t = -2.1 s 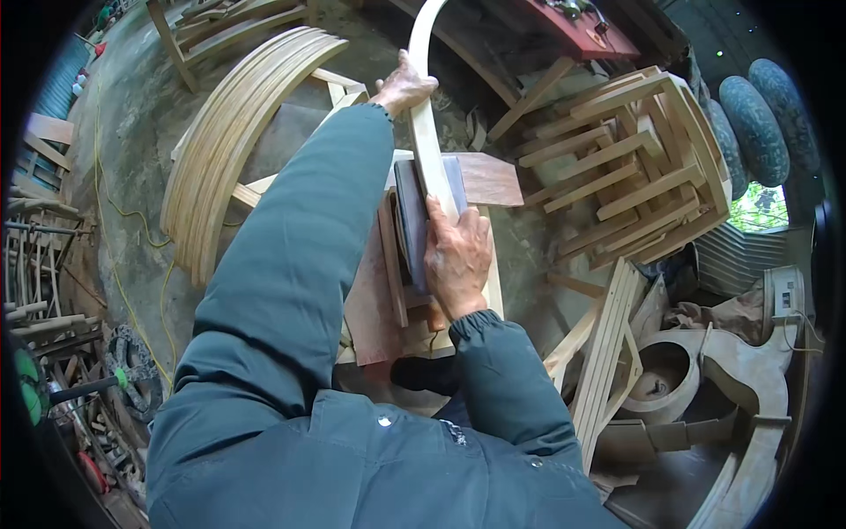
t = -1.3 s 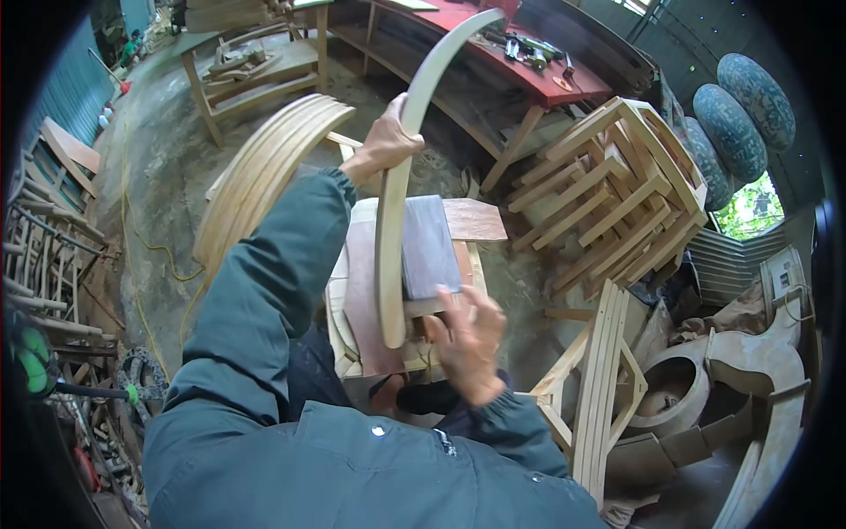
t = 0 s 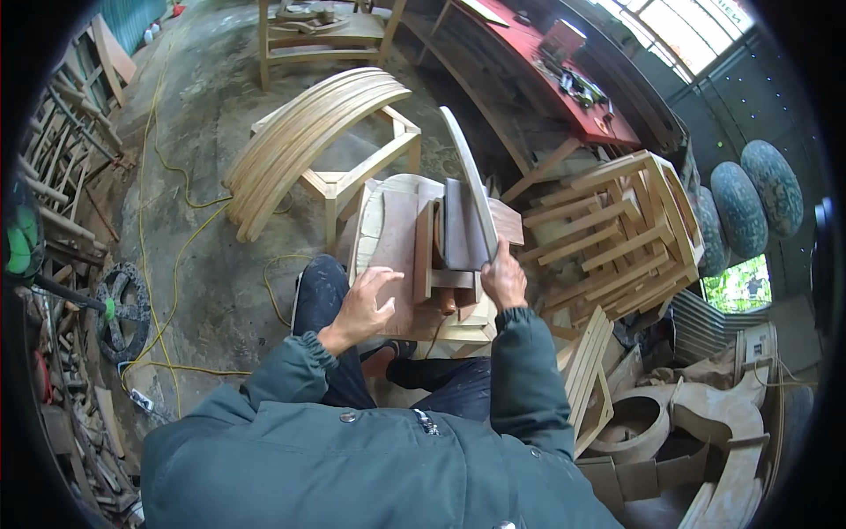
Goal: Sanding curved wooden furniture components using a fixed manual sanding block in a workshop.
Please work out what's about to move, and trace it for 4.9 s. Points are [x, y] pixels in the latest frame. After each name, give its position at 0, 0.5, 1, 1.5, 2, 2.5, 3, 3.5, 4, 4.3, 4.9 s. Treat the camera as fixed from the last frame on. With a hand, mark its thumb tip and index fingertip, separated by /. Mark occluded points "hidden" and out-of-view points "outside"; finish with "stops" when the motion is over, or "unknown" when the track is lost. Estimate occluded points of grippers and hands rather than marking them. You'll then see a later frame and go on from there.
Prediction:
curved pale wooden slat: [475, 185] [476, 251] [498, 334] [469, 189] [482, 324] [483, 320] [520, 287] [567, 373] [577, 315] [550, 314] [502, 225]
left hand: [392, 302]/[400, 276] [461, 287]/[462, 264] [506, 317]/[512, 283] [493, 254]/[490, 224] [487, 279]/[486, 248] [493, 282]/[494, 257] [505, 281]/[505, 254] [557, 382]/[565, 363] [557, 295]/[560, 288] [531, 294]/[533, 291] [465, 287]/[461, 254]
right hand: [492, 263]/[500, 239] [501, 383]/[513, 349] [512, 504]/[526, 480] [490, 299]/[499, 267] [528, 471]/[534, 442] [523, 470]/[540, 437] [589, 401]/[594, 359] [567, 448]/[602, 428] [603, 381]/[625, 352] [594, 425]/[608, 390] [502, 234]/[514, 221]

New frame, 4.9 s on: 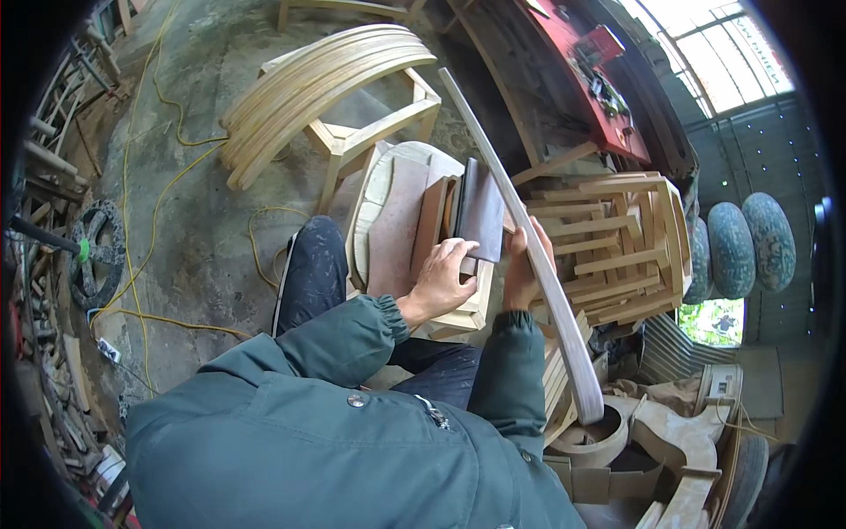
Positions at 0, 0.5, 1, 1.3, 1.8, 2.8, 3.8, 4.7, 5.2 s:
curved pale wooden slat: [522, 222] [531, 302] [531, 349] [531, 316] [504, 205] [528, 340] [530, 320] [569, 356] [568, 346]
left hand: [473, 278]/[474, 243] [530, 254]/[523, 267] [531, 302]/[526, 310] [531, 297]/[530, 311] [446, 299]/[447, 301] [519, 296]/[503, 294] [510, 272]/[538, 255] [550, 352]/[562, 327] [538, 314]/[552, 299]
right hand: [521, 231]/[535, 220] [533, 351]/[550, 334] [544, 475]/[533, 449] [494, 454]/[522, 421] [496, 259]/[519, 234] [478, 492]/[519, 471] [498, 473]/[536, 454] [666, 524]/[675, 505] [716, 488]/[726, 472]

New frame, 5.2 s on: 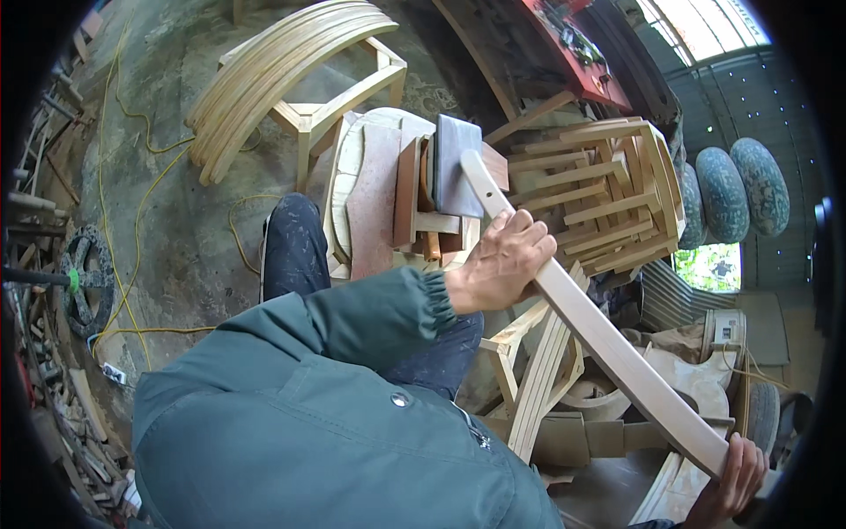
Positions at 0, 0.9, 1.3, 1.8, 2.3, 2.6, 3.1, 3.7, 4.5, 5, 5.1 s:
curved pale wooden slat: [568, 298] [450, 310] [449, 254] [441, 292] [445, 260] [447, 231] [455, 187] [465, 140] [470, 89] [466, 69] [462, 67]
left hand: [533, 266]/[547, 250] [468, 190]/[469, 153] [454, 120]/[459, 93] [461, 202]/[467, 162] [457, 148]/[462, 115] [459, 111]/[463, 85] [471, 106]/[471, 77] [475, 93]/[463, 62] [481, 75]/[465, 46] [476, 67]/[467, 55] [469, 68]/[461, 55]
right hand: [734, 446]/[744, 429] [480, 446]/[486, 436] [475, 397]/[492, 382] [470, 468]/[487, 449] [477, 441]/[492, 420] [477, 417]/[487, 396] [459, 362]/[472, 336] [463, 288]/[479, 259] [462, 189]/[467, 161] [462, 147]/[466, 127] [460, 154]/[464, 131]

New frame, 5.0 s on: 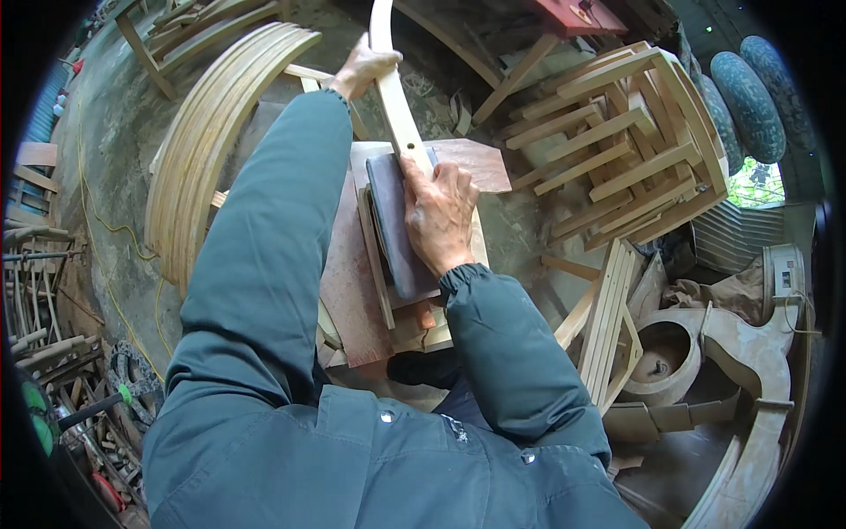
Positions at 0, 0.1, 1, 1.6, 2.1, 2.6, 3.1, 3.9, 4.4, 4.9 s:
curved pale wooden slat: [386, 73] [377, 74] [326, 402] [330, 412] [315, 396] [381, 376] [522, 358] [497, 322] [460, 246] [415, 139]
left hand: [405, 59]/[390, 46] [397, 64]/[383, 51] [155, 233]/[166, 240] [191, 275]/[185, 256] [153, 312]/[187, 242] [259, 315]/[335, 240] [476, 286]/[509, 294] [497, 276]/[452, 215] [419, 127]/[388, 97] [403, 104]/[376, 77]
right hand: [414, 191]/[408, 161] [413, 204]/[406, 172] [516, 480]/[525, 440] [525, 482]/[520, 442] [512, 482]/[506, 443] [498, 504]/[481, 466] [522, 514]/[551, 478] [507, 489]/[535, 473] [488, 421]/[513, 393] [432, 249]/[446, 202]

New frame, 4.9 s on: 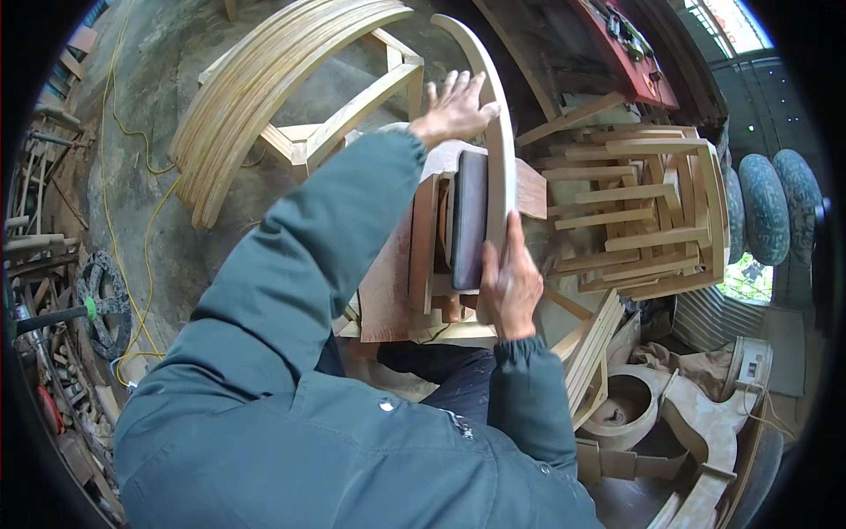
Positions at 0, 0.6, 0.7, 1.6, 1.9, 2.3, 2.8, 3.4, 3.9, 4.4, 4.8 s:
curved pale wooden slat: [502, 145] [504, 158] [505, 203] [516, 245] [499, 139] [492, 149] [510, 368] [507, 304] [498, 203] [514, 142] [504, 221]
left hand: [496, 109]/[475, 73] [487, 160]/[472, 102] [517, 183]/[506, 124] [519, 188]/[517, 159] [505, 106]/[494, 81] [497, 121]/[486, 89] [525, 372]/[532, 310] [524, 250]/[514, 188] [511, 138]/[501, 93] [534, 74]/[524, 26] [526, 178]/[541, 127]
right hand: [491, 249]/[519, 212] [493, 267]/[515, 227] [484, 333]/[510, 297] [507, 412]/[532, 385] [514, 269]/[534, 223] [514, 278]/[530, 233] [486, 503]/[503, 496] [482, 450]/[508, 433] [479, 348]/[503, 326] [484, 287]/[511, 261] [443, 355]/[477, 344]

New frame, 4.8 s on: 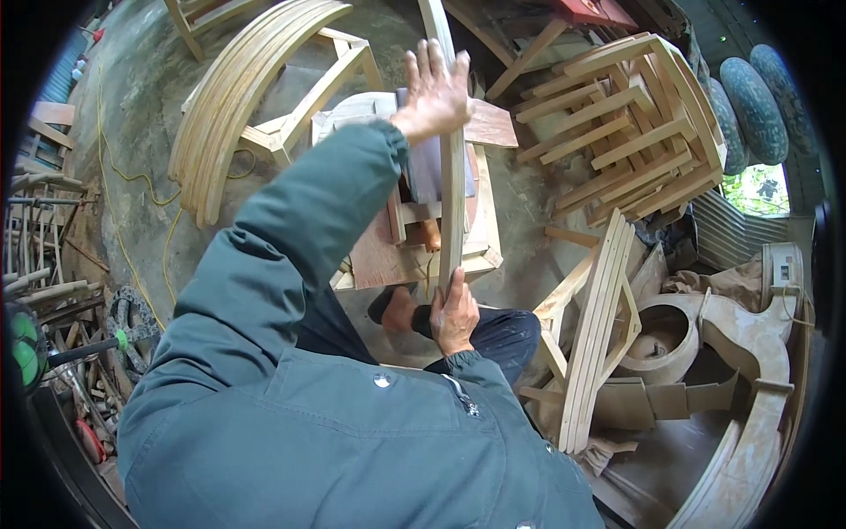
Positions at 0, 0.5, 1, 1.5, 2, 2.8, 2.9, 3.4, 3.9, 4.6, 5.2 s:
curved pale wooden slat: [452, 139] [456, 169] [437, 69] [432, 44] [449, 143] [427, 78] [430, 70] [429, 83] [487, 249] [442, 94] [505, 277]
left hand: [462, 97]/[459, 50] [471, 155]/[469, 112] [446, 24]/[435, 25] [421, 17]/[408, 1] [444, 87]/[435, 55] [427, 53]/[419, 42] [431, 50]/[422, 38] [441, 73]/[424, 52] [484, 208]/[466, 155] [432, 266]/[410, 210] [483, 293]/[498, 285]
right hand: [438, 290]/[463, 266] [435, 330]/[462, 307] [448, 195]/[470, 160] [431, 150]/[449, 113] [458, 288]/[484, 254] [456, 177]/[463, 128] [448, 141]/[454, 102] [456, 163]/[460, 120] [541, 440]/[554, 414] [492, 198]/[497, 159] [541, 471]/[555, 444]

